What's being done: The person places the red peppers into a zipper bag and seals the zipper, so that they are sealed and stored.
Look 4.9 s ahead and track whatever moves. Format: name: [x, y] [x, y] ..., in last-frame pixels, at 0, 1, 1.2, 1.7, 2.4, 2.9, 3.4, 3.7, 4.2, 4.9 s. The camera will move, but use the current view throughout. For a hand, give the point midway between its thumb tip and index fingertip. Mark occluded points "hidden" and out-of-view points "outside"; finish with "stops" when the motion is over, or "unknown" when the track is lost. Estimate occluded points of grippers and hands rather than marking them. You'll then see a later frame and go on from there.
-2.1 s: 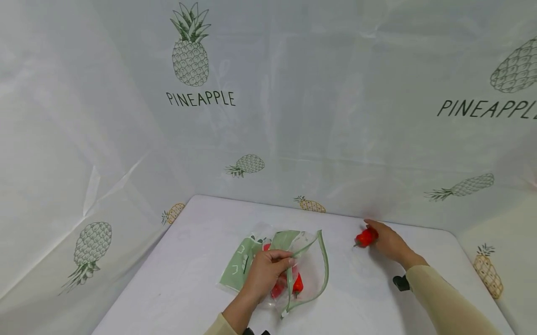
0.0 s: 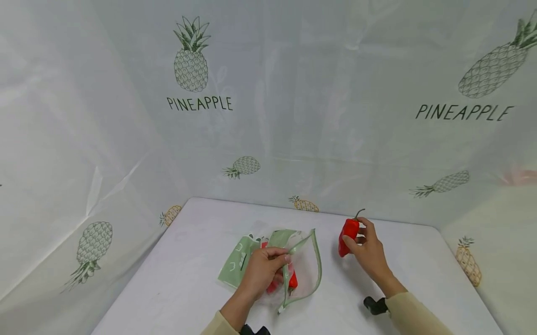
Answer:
red pepper: [348, 236] [341, 244] [339, 246] [324, 256] [303, 273] [299, 286] [297, 274] [294, 272] [286, 276] [293, 279]
left hand: [293, 257] [293, 253] [292, 253] [293, 251] [295, 246] [297, 248] [302, 256] [299, 249] [292, 245] [290, 248]
right hand: [355, 230] [350, 235] [348, 235] [334, 241] [310, 258] [301, 272] [301, 252] [298, 254] [295, 265] [322, 241]

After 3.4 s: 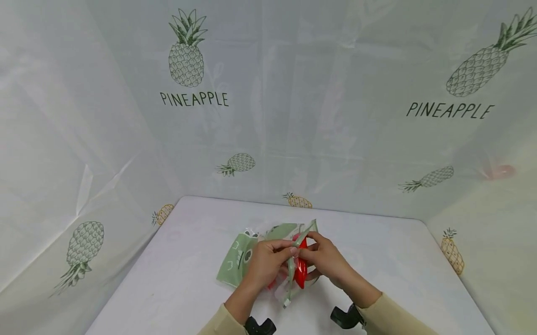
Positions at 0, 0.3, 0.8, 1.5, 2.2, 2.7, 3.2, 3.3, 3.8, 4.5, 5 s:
red pepper: [300, 266] [297, 264] [289, 268] [297, 271] [297, 271] [297, 271] [297, 271] [297, 271] [297, 271] hidden hidden
clear zipper bag with green print: [269, 258] [270, 256] [267, 257] [269, 258] [270, 261] [269, 263] [269, 263] [269, 263] [271, 264] [272, 264] [284, 253]
left hand: [300, 250] [296, 244] [290, 239] [288, 243] [290, 251] [294, 256] [297, 262] [299, 266] [299, 278] [290, 325] [283, 294]
right hand: [298, 247] [295, 249] [293, 259] [318, 235] [315, 234] [311, 242] [309, 245] [310, 243] [319, 239] [320, 237] [338, 239]

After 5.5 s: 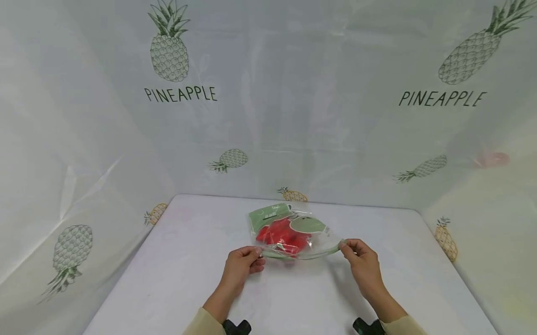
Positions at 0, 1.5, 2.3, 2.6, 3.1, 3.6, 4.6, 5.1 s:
left hand: [263, 254] [259, 258] [260, 276] [259, 279] [261, 279] [265, 282] [267, 284] [260, 280]
right hand: [344, 247] [346, 256] [344, 261] [329, 265] [286, 277] [266, 278] [266, 282] [271, 280]

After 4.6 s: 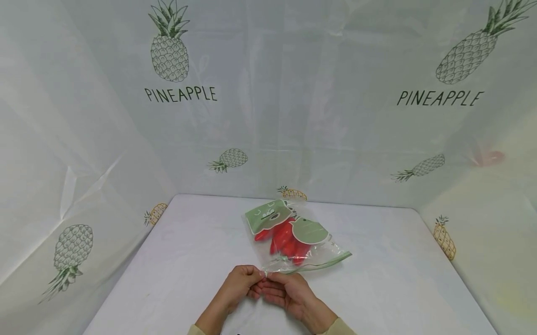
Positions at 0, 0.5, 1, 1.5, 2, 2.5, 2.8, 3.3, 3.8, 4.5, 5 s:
left hand: [267, 283] [260, 279] [261, 278] [258, 275] [257, 275] stops
right hand: [266, 280] [271, 279] [271, 277] [274, 277] [278, 277] [281, 277] [283, 277] [283, 276] [286, 276] [292, 276] [296, 276]

